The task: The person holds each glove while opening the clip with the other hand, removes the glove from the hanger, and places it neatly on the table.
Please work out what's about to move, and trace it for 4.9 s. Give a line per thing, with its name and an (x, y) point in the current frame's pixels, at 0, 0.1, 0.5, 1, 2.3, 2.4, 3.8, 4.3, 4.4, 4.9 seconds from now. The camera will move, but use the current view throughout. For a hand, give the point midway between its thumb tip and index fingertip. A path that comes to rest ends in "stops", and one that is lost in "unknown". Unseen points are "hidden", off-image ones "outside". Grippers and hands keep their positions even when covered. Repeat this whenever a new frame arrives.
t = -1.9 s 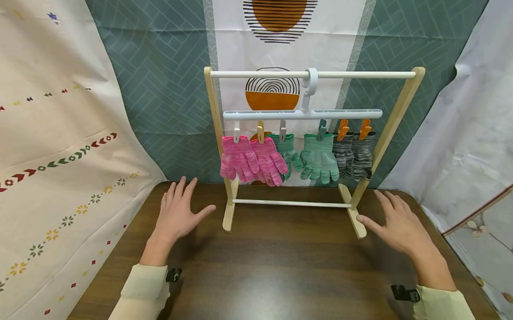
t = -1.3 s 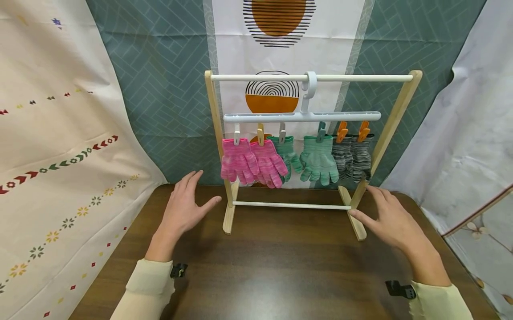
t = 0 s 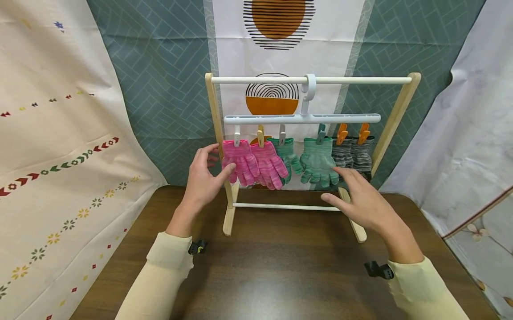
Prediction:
pink knit glove: (239, 162) (239, 162) (242, 163) (239, 164) (240, 174) (240, 174) (241, 177) (239, 179) (238, 180) (228, 183)
white clip: (237, 138) (237, 138) (237, 138) (237, 138) (237, 138) (237, 138) (239, 147) stops
left hand: (224, 155) (225, 154) (229, 153) (229, 155) (235, 160) (235, 161) (233, 166) (230, 168) (229, 169) (220, 172)
right hand: (327, 182) (324, 181) (315, 177) (299, 173) (246, 147) (245, 146) (237, 139) stops

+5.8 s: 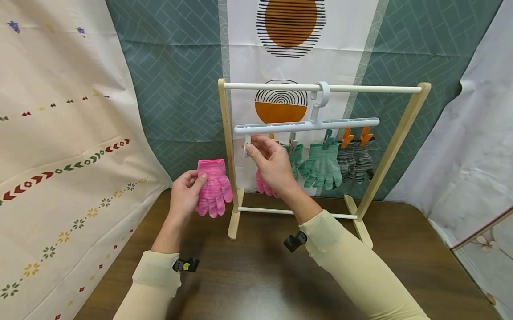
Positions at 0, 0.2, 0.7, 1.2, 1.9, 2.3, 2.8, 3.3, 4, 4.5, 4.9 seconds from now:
pink knit glove: (213, 187) (212, 187) (207, 186) (202, 185) (193, 188) (187, 192) (181, 199) (183, 203) (188, 209) (189, 210) (183, 216)
left hand: (203, 174) (201, 175) (195, 174) (186, 174) (180, 177) (177, 180) (174, 187) (176, 192) (177, 199) (176, 200) (178, 194)
right hand: (245, 142) (245, 142) (248, 147) (251, 155) (261, 171) (267, 178) (276, 181) (282, 185) (290, 185) (293, 181) (294, 175)

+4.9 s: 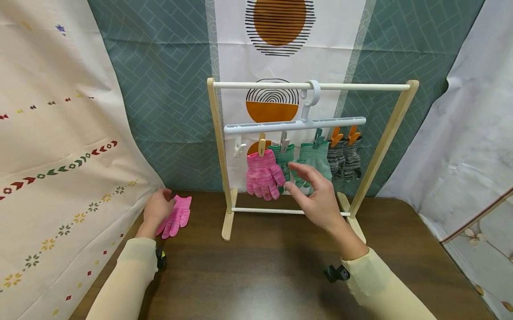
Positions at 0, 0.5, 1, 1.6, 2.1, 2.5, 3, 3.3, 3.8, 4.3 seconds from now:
pink knit glove: (264, 174) (264, 174) (264, 174) (264, 174) (264, 174) (262, 180) (259, 191) (258, 196) (259, 199) (260, 194)
left hand: (169, 196) (181, 180) (201, 175) (230, 175) (251, 170) (258, 171) (258, 173) (259, 175) (262, 177) (257, 175)
right hand: (286, 175) (286, 171) (284, 168) (278, 163) (271, 162) (268, 160) (262, 152) (260, 145) stops

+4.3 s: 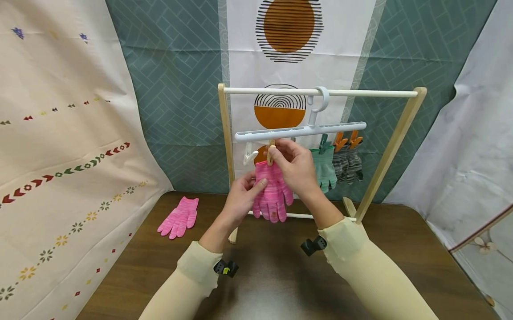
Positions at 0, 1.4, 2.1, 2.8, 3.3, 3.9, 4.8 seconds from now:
pink knit glove: (272, 191) (254, 198) (237, 200) (225, 201) (217, 201) (212, 201) (213, 203)
tan clip: (271, 154) (270, 154) (270, 154) (271, 152) (270, 148) (268, 142) (268, 142)
left hand: (265, 177) (248, 186) (230, 189) (217, 190) (210, 191) (206, 190) (206, 191)
right hand: (267, 145) (266, 145) (266, 145) (269, 145) (269, 146) (272, 156) (288, 172)

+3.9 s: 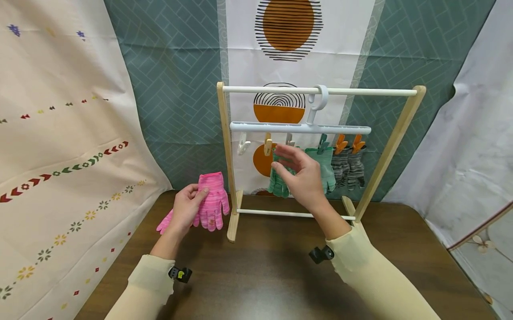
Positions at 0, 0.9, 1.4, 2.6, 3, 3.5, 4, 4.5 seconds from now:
pink knit glove: (212, 200) (221, 197) (224, 202) (221, 214) (220, 215) stops
left hand: (205, 189) (205, 190) (209, 194) (206, 206) (205, 208) (204, 203) (212, 199) (233, 190)
right hand: (272, 155) (287, 170) (295, 178) (305, 185) (308, 182) (311, 175) (309, 170) (307, 164)

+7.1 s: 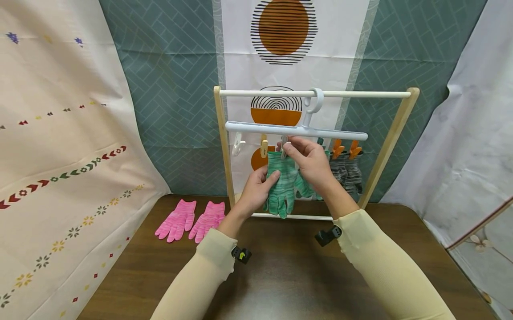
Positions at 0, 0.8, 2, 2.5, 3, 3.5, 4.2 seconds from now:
pale blue clip hanger: (301, 131) (309, 133) (321, 134) stops
gray clip: (285, 148) (286, 148) (295, 150) stops
left hand: (278, 171) (276, 174) (278, 176) (277, 178) (275, 179) (272, 181) (268, 184)
right hand: (283, 141) (281, 143) (291, 141) stops

